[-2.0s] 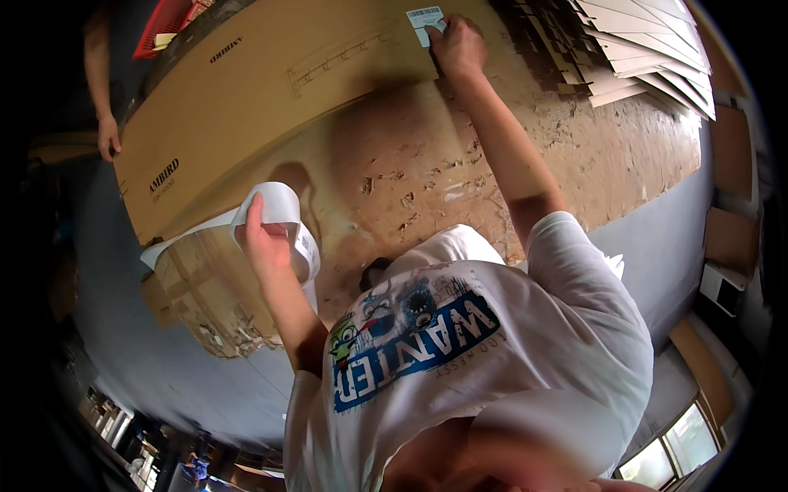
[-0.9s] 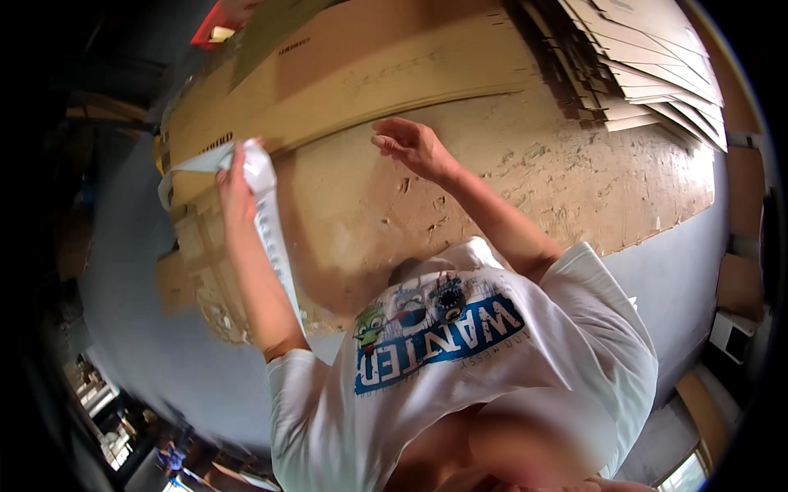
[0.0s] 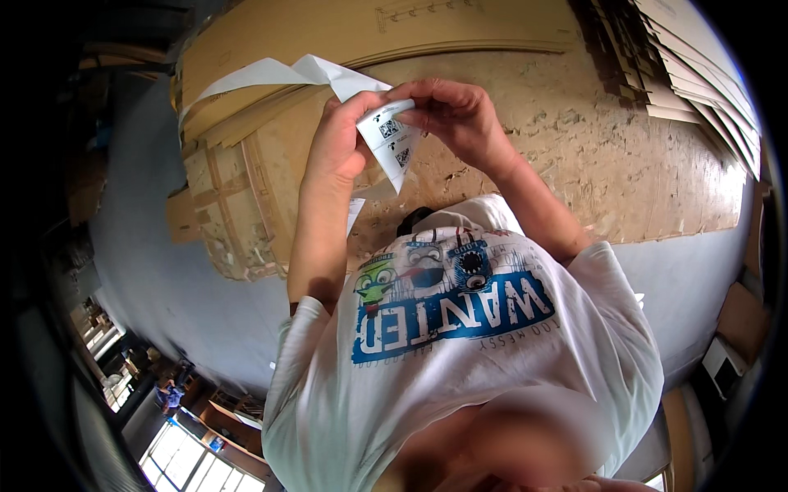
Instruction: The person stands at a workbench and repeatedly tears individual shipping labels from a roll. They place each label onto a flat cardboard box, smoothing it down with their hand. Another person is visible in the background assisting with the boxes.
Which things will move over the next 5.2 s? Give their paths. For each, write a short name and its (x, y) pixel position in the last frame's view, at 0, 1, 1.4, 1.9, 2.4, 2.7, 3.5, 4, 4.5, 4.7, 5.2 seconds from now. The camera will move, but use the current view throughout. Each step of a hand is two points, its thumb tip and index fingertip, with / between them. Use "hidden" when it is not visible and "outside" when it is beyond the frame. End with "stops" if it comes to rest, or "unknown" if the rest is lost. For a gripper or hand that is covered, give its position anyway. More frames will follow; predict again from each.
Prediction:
long white label strip: (367, 98) (329, 124) (332, 124) (232, 191) (170, 150) (175, 139) (150, 174) (168, 217) (439, 35) (420, 39) (377, 53)
flat AMBIRD cardboard box: (351, 27) (351, 27) (351, 27) (351, 27) (320, 42) (330, 32) (358, 33) outside hidden hidden (691, 31)
white QR code label: (387, 127) (507, 8) (506, 11) (505, 12) (505, 12) (505, 12) (516, 23) outside hidden hidden hidden
left hand: (376, 95)/(386, 92) (318, 110)/(316, 109) (321, 110)/(319, 110) (212, 183)/(214, 174) (184, 143)/(183, 145) (189, 133)/(187, 142) (145, 139)/(145, 142) (117, 168)/(118, 171) (437, 5)/(441, 16) (417, 10)/(436, 13) outside
right hand: (406, 116)/(396, 95) (511, 8)/outside (514, 11)/(522, 8) (517, 14)/(537, 7) (448, 102)/(443, 96) (454, 62)/(440, 40) (444, 73)/(441, 75) outside (651, 13)/(660, 17) (683, 36)/(693, 52) (442, 109)/(435, 33)

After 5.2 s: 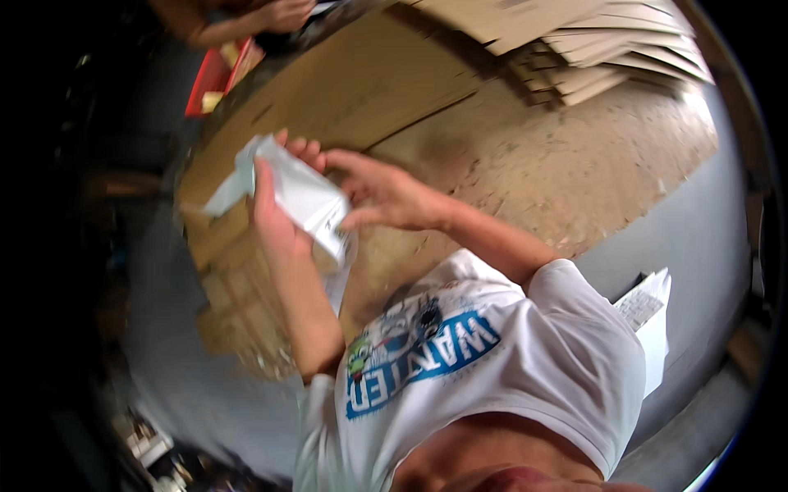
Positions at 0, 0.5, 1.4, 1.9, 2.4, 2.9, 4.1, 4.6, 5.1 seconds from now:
long white label strip: (295, 191) (307, 206) (316, 190) (306, 206) (309, 217) (291, 275) (323, 269) (304, 267) (308, 254)
white QR code label: hidden (338, 232) (371, 135) (414, 82) (415, 82) (417, 79) hidden hidden hidden
white QR code label: hidden hidden hidden hidden hidden hidden (346, 297) (417, 79) (413, 83)
left hand: (258, 161)/(286, 137) (312, 209)/(320, 198) (319, 192)/(323, 187) (303, 205)/(302, 198) (301, 215)/(303, 209) (275, 274)/(278, 261) (329, 266)/(334, 258) (288, 261)/(289, 253) (297, 248)/(294, 241)
right hand: (348, 217)/(328, 158) (341, 219)/(327, 203) (388, 125)/(387, 117) (414, 76)/(424, 74) (422, 72)/(432, 61) (424, 73)/(429, 64) (353, 278)/(344, 276) (421, 72)/(425, 68) (415, 80)/(418, 72)

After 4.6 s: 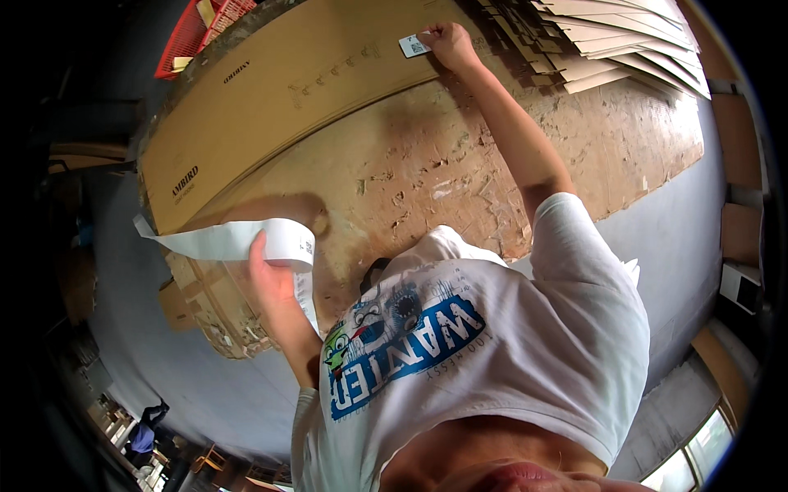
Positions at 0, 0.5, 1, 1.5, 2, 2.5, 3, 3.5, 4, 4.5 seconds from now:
long white label strip: (276, 240) (280, 225) (279, 230) (227, 254) (149, 230) (160, 252) (129, 296) (228, 267) (333, 171) (272, 235)
flat AMBIRD cardboard box: (295, 98) (295, 98) (295, 98) (295, 98) (286, 106) (300, 104) (260, 113) (411, 26) outside (565, 12)
white QR code label: (415, 44) (408, 48) (410, 51) (407, 49) (407, 49) (455, 49) (409, 54) hidden hidden hidden
left hand: (259, 233)/(260, 223) (269, 218)/(265, 210) (268, 223)/(266, 213) (204, 244)/(205, 244) (168, 230)/(169, 231) (149, 234)/(150, 238) (109, 261)/(114, 261) (226, 250)/(230, 246) (331, 138)/(350, 130) (219, 218)/(248, 189)
right hand: (419, 38)/(424, 35) (410, 46)/(413, 38) (418, 41)/(425, 28) (401, 93)/(397, 78) (380, 120)/(362, 94) (373, 125)/(365, 101) (357, 109)/(342, 115) (559, 20)/(547, 7) (568, 5)/(585, 18) (325, 252)/(293, 211)

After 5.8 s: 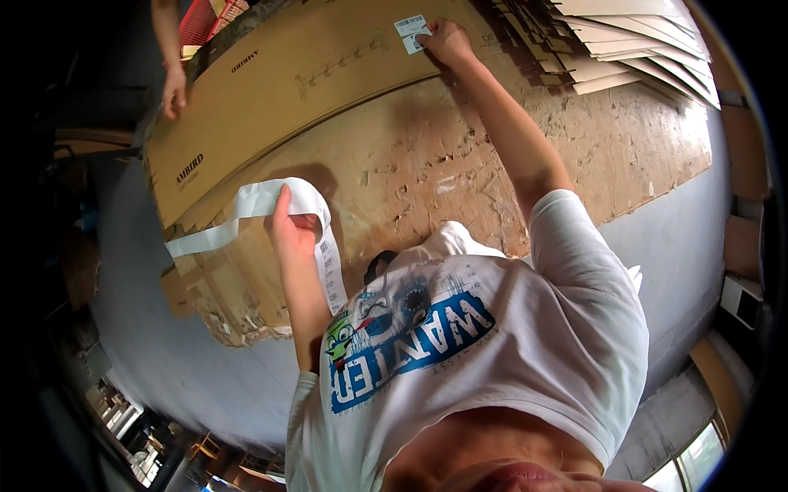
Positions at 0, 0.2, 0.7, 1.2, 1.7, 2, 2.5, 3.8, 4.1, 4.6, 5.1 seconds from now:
long white label strip: (291, 196) (288, 199) (288, 204) (285, 216) (306, 230) (318, 215) (318, 199) (296, 200) stops
white QR code label: (417, 41) (417, 39) (418, 40) (396, 60) hidden hidden hidden hidden hidden hidden hidden
white QR code label: hidden hidden hidden hidden (333, 257) (338, 230) (336, 217) (427, 42) stops
left hand: (283, 188)/(284, 186) (280, 190)/(281, 189) (280, 196)/(280, 192) (283, 214)/(284, 206) (306, 222)/(319, 212) (315, 211)/(331, 203) (320, 197)/(331, 191) (290, 201)/(292, 189) (293, 199)/(296, 188) (284, 206)/(287, 195) (286, 201)/(288, 190)
right hand: (419, 36)/(427, 29) (420, 36)/(429, 29) (425, 34)/(442, 24) (336, 172)/(331, 133) (340, 242)/(321, 222) (349, 215)/(339, 202) (347, 204)/(341, 196) (430, 39)/(436, 31) (428, 40)/(436, 30) (443, 37)/(456, 24) (420, 74)/(429, 72)

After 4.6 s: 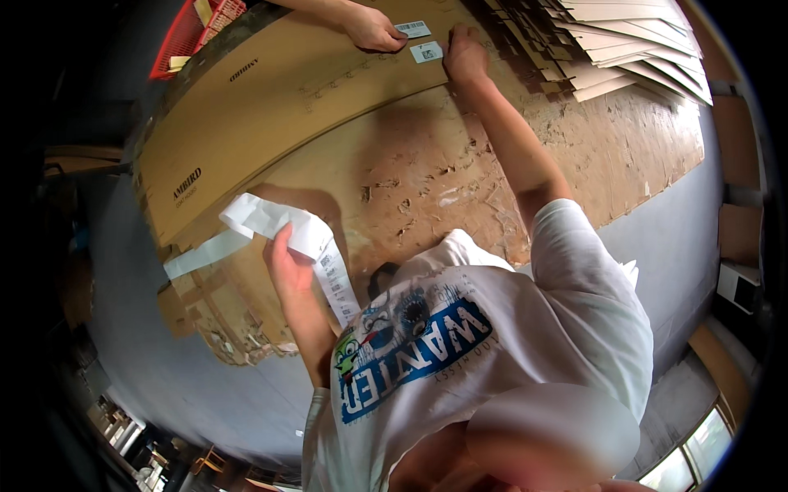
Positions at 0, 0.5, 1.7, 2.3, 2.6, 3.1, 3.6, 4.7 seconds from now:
long white label strip: (293, 225) (294, 219) (287, 238) (285, 228) (417, 144) (364, 197) (353, 171) (338, 200)
flat AMBIRD cardboard box: (298, 98) (298, 98) (313, 98) (423, 21) (569, 16) outside (648, 25) hidden
white QR code label: (426, 52) (426, 52) (469, 64) (603, 13) hidden hidden hidden hidden
left hand: (286, 227)/(287, 214) (287, 222)/(289, 209) (289, 239)/(288, 218) (268, 211)/(275, 193) (407, 115)/(418, 91) (364, 188)/(371, 175) (324, 132)/(343, 114) (330, 204)/(339, 194)
right hand: (440, 44)/(453, 30) (419, 84)/(428, 82) (543, 69)/(511, 48) (684, 50)/(666, 36) (655, 66)/(625, 50) (647, 19)/(635, 21) (408, 181)/(392, 127) (370, 220)/(358, 212)

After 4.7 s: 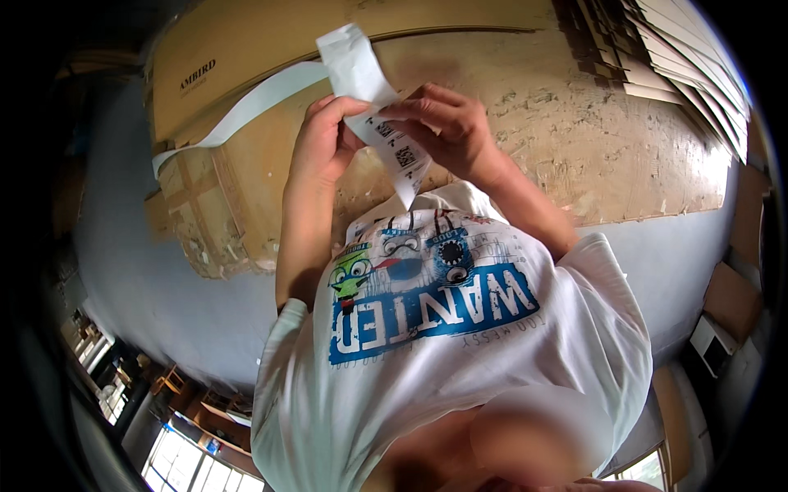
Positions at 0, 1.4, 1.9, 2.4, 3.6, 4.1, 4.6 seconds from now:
long white label strip: (367, 98) (333, 98) (330, 98) (368, 102) (368, 94) (336, 106) (339, 104)
white QR code label: (382, 127) outside outside outside hidden hidden hidden
white QR code label: hidden hidden (375, 138) (390, 155) (392, 134) (471, 30) outside
left hand: (356, 103)/(369, 96) (324, 99)/(325, 91) (322, 104)/(329, 91) (357, 107)/(372, 102) (372, 99)/(389, 100) (335, 110)/(349, 108) (341, 105)/(351, 103)
right hand: (399, 124)/(390, 112) outside (402, 63)/(400, 49) (396, 144)/(379, 109) (409, 126)/(400, 120) (491, 29)/(492, 24) outside

